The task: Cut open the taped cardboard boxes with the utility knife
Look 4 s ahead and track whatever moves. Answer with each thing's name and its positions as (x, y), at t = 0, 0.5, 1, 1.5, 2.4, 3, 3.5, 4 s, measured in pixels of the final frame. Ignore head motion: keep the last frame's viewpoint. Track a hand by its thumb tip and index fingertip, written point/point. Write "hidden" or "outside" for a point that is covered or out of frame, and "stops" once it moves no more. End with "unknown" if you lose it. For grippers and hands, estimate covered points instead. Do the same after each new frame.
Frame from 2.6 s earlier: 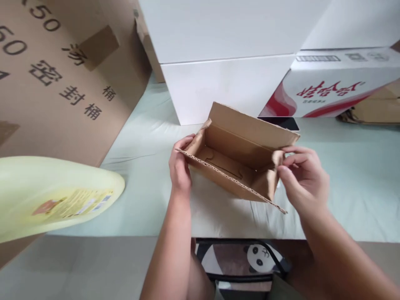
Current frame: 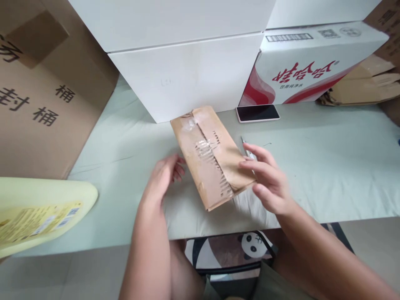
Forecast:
small taped brown cardboard box: (211, 157) (210, 178) (211, 179) (228, 182) (224, 185) stops
white utility knife: (249, 153) (249, 153) (251, 152) (257, 166) (238, 179) (244, 180) stops
left hand: (179, 153)/(184, 165) (173, 151)/(169, 136) (174, 150)/(172, 138) (197, 149)/(193, 140) (196, 153)/(193, 142) stops
right hand: (250, 186)/(235, 170) (251, 173)/(243, 175) (252, 159)/(251, 156) (254, 191)/(241, 175) (238, 183)/(222, 172) (241, 184)/(225, 172) stops

